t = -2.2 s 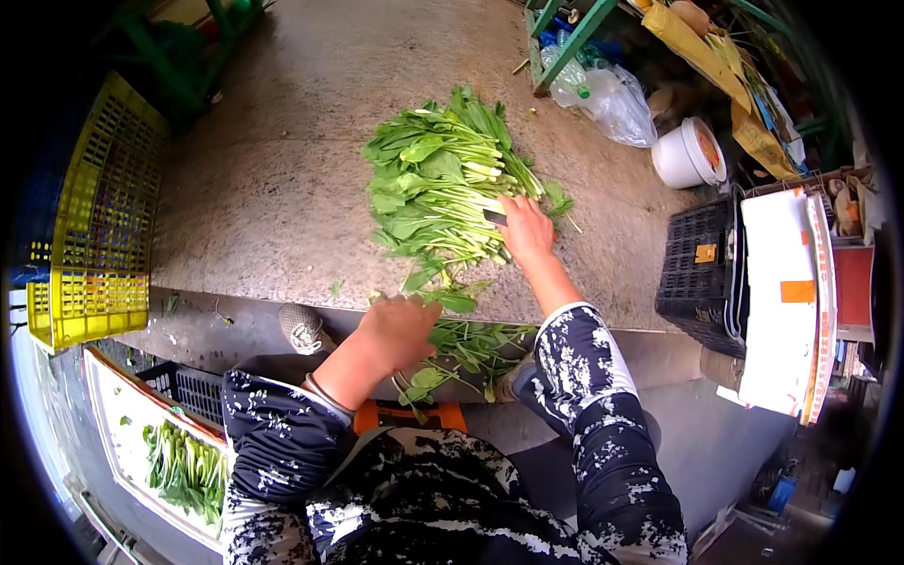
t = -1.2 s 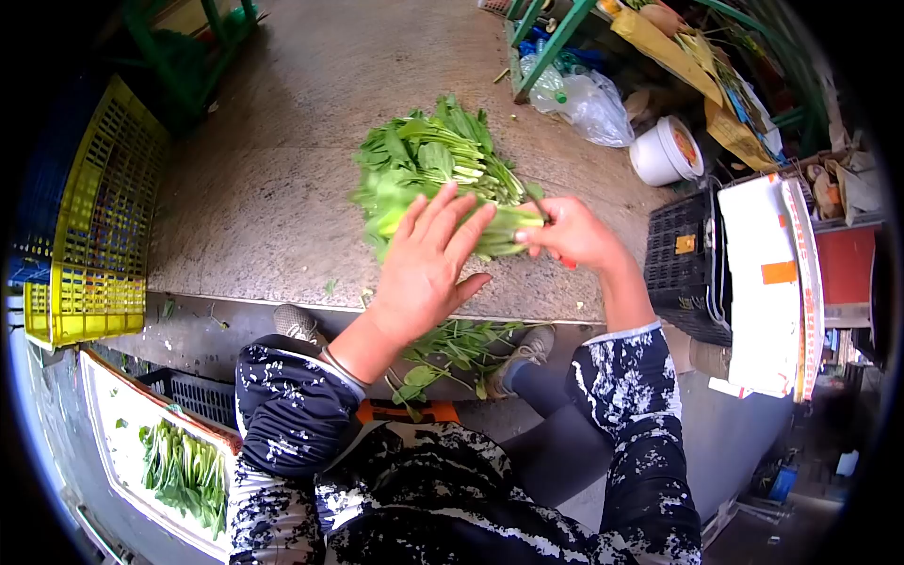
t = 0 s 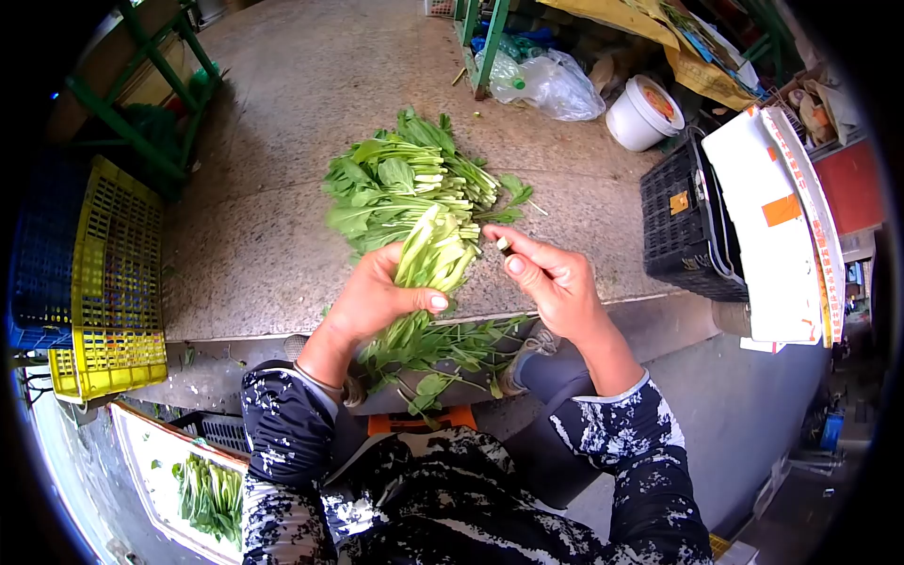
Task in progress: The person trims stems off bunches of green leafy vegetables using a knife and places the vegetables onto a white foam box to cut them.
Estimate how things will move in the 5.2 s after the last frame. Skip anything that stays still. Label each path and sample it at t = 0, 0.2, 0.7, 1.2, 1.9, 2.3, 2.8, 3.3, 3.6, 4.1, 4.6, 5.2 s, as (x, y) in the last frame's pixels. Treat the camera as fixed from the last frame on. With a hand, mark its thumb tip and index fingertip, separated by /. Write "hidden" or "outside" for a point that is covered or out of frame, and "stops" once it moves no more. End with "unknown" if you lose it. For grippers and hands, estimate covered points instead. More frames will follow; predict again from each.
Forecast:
small knife with red handle: (514, 261) (503, 269) (480, 286) (479, 275) (511, 249) (489, 271) (487, 274) (485, 291) (485, 295) (523, 270) (510, 267) (512, 267)
bunch of leafy greens: (427, 275) (423, 284) (421, 277) (424, 286) (426, 292) (425, 297) (411, 276) (403, 277) (401, 280) (404, 282) (414, 292) (431, 299)
left hand: (447, 303)/(447, 261) (448, 319)/(452, 261) (440, 284)/(442, 234) (447, 304)/(452, 267) (448, 302)/(453, 273) (451, 308)/(459, 278) (440, 280)/(439, 253) (416, 278)/(423, 243) (410, 278)/(422, 243) (427, 275)/(424, 247) (438, 295)/(441, 265) (449, 288)/(456, 260)
right hand: (506, 266)/(492, 232) (500, 275)/(489, 231) (477, 285)/(460, 254) (468, 284)/(456, 241) (502, 251)/(490, 223) (485, 273)/(470, 243) (477, 278)/(468, 234) (470, 268)/(455, 234) (471, 267)/(449, 238) (514, 250)/(498, 218) (495, 253)/(479, 226) (474, 255)/(466, 251)

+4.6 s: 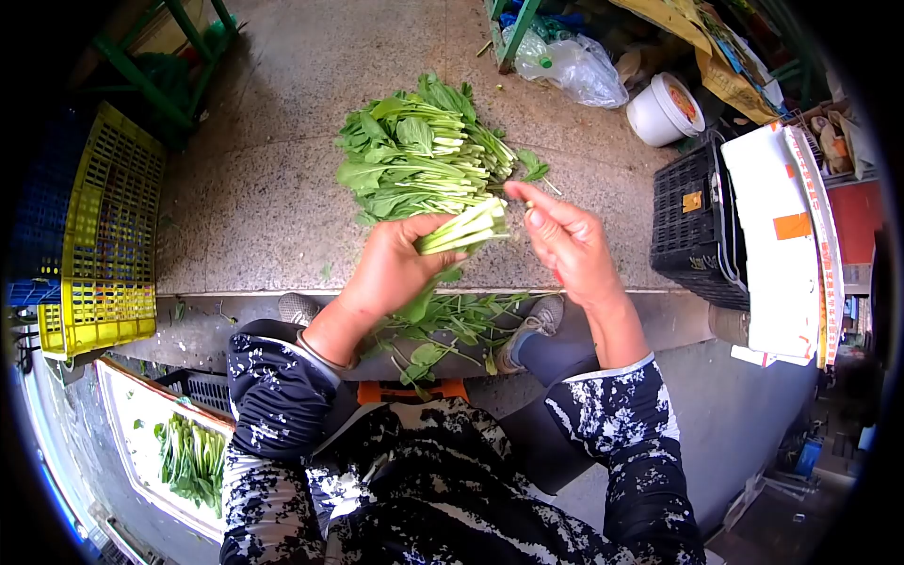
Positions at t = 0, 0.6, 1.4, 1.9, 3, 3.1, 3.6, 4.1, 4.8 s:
small knife with red handle: (540, 233) (542, 233) (565, 212) (555, 211) hidden hidden (553, 245) (515, 219) (486, 200)
bunch of leafy greens: (431, 251) (452, 258) (464, 268) (474, 266) (478, 285) (478, 292) (508, 298) (551, 274) (367, 260)
single green leaf with long stem: hidden hidden hidden hidden hidden hidden (448, 237) (349, 167) (282, 226)
left hand: (458, 256)/(464, 225) (474, 248)/(482, 220) (441, 213)/(449, 210) (442, 203)/(467, 207) (478, 253)/(478, 258) (468, 234)/(478, 242) (460, 236)/(470, 257) (374, 202)/(321, 152) (392, 243)/(387, 234)
right hand: (527, 216)/(511, 187) (506, 215)/(494, 211) (529, 191)/(533, 194) (508, 202)/(522, 205) (475, 220)/(478, 216) (480, 222)/(485, 220) (509, 220)/(506, 214) (541, 219)/(550, 219) (464, 183)/(472, 190)

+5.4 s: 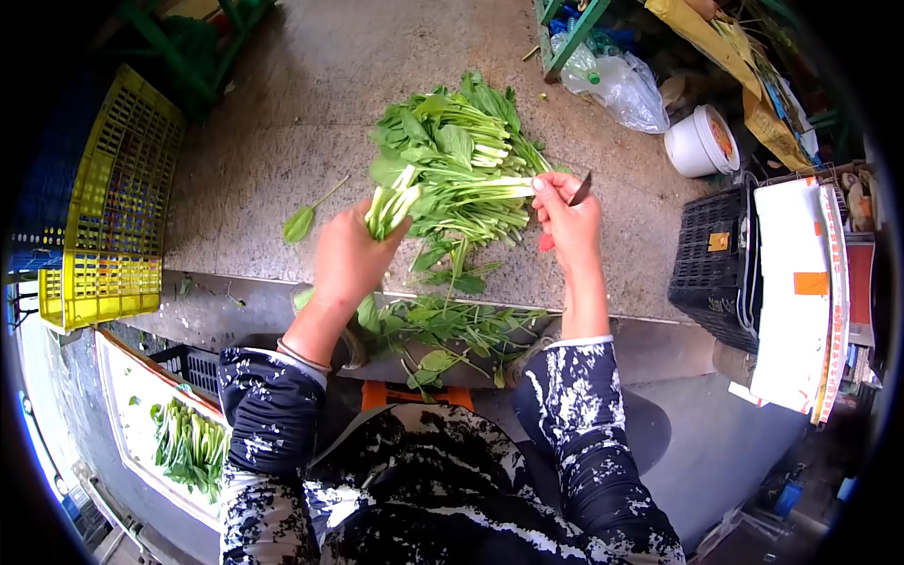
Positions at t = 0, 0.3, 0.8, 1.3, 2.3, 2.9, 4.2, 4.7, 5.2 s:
small knife with red handle: (571, 206) (524, 245) (496, 293) (492, 292) (505, 195) hidden hidden hidden (534, 188)
bunch of leafy greens: (364, 247) (403, 258) (402, 293) (397, 297) (397, 286) (380, 259) (382, 293) (362, 261) (362, 256)
leafy green stalk: (477, 188) (445, 228) (433, 278) hidden hidden hidden hidden hidden hidden
left hand: (404, 224)/(392, 220) (442, 253)/(444, 226) (446, 255)/(451, 250) (447, 272)/(444, 271) (440, 281)/(434, 266) (424, 265)/(428, 244) (421, 262)/(418, 252) (392, 223)/(386, 219) (391, 220)/(385, 216)
right hand: (531, 183)/(531, 184) (480, 231)/(479, 227) (496, 250)/(464, 234) (480, 259)/(464, 238) (485, 191)/(501, 179) (456, 262)/(460, 248) (484, 229)/(495, 220) (501, 211)/(520, 200) (507, 171)/(510, 171)

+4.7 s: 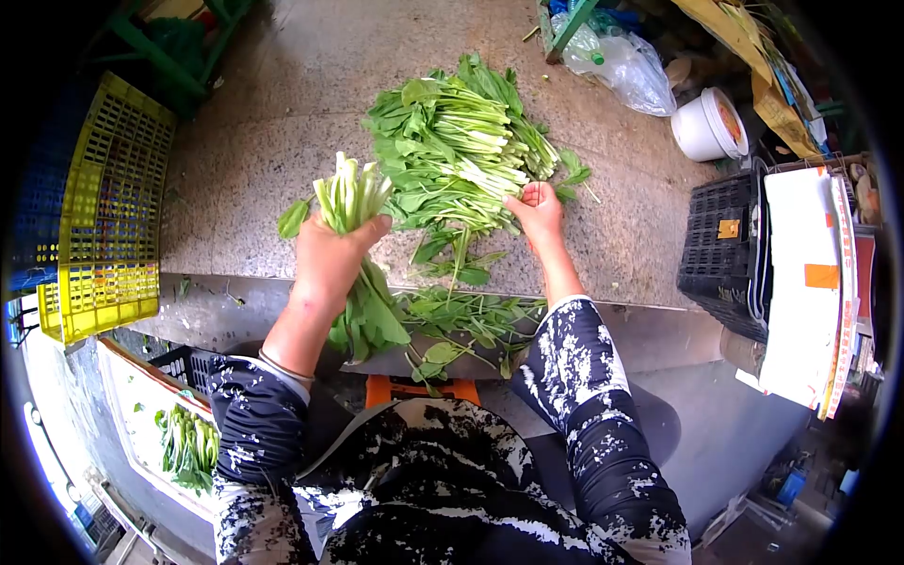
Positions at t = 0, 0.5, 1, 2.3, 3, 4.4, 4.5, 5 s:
small knife with red handle: hidden (539, 175) (559, 173) (512, 196) (510, 224) hidden hidden (527, 371)
bunch of leafy greens: (356, 261) (356, 256) (349, 259) (395, 342) (403, 324) (414, 368) (420, 357) (448, 326)
handful of long-stemmed greens: (463, 178) (459, 162) (459, 170) (429, 331) (428, 320) hidden hidden hidden
left hand: (386, 219)/(380, 214) (385, 216)/(379, 212) (372, 223)/(366, 217) (404, 287)/(466, 238) (404, 262)/(450, 233) (416, 406)/(464, 337) (427, 392)/(464, 328) (456, 353)/(466, 305)
right hand: (505, 198)/(525, 187) (511, 157)/(514, 157) (531, 152)/(531, 149) (449, 239)/(442, 218) (442, 247)/(478, 241) (551, 367)/(553, 318) (545, 373)/(551, 325) (523, 378)/(524, 320)

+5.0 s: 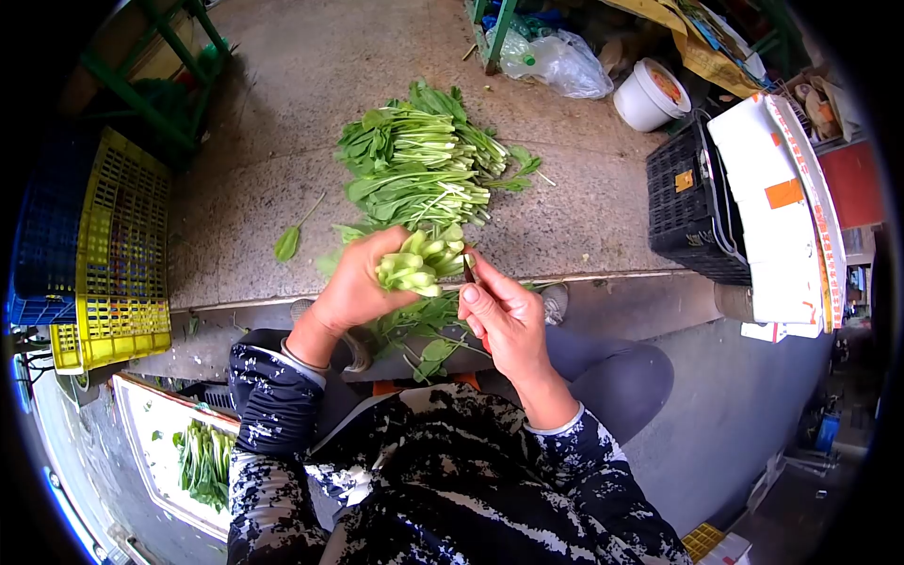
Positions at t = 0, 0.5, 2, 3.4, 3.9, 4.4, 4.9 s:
small knife with red handle: (473, 290) (491, 298) (457, 279) (517, 281) (397, 313) (223, 495) (190, 463)
bunch of leafy greens: (407, 268) (415, 284) (388, 318) (215, 484) stops
left hand: (419, 294)/(419, 251) (422, 312)/(433, 268) (395, 283)/(418, 252) (230, 447)/(193, 463) (250, 517)/(222, 517) (250, 511)/(201, 509) (254, 507)/(209, 499)
right hand: (467, 290)/(465, 253) (484, 295)/(485, 252) (416, 219)/(417, 214) (488, 263)/(489, 263) (350, 265)/(362, 276) (227, 503)/(217, 498) (192, 475)/(192, 468)

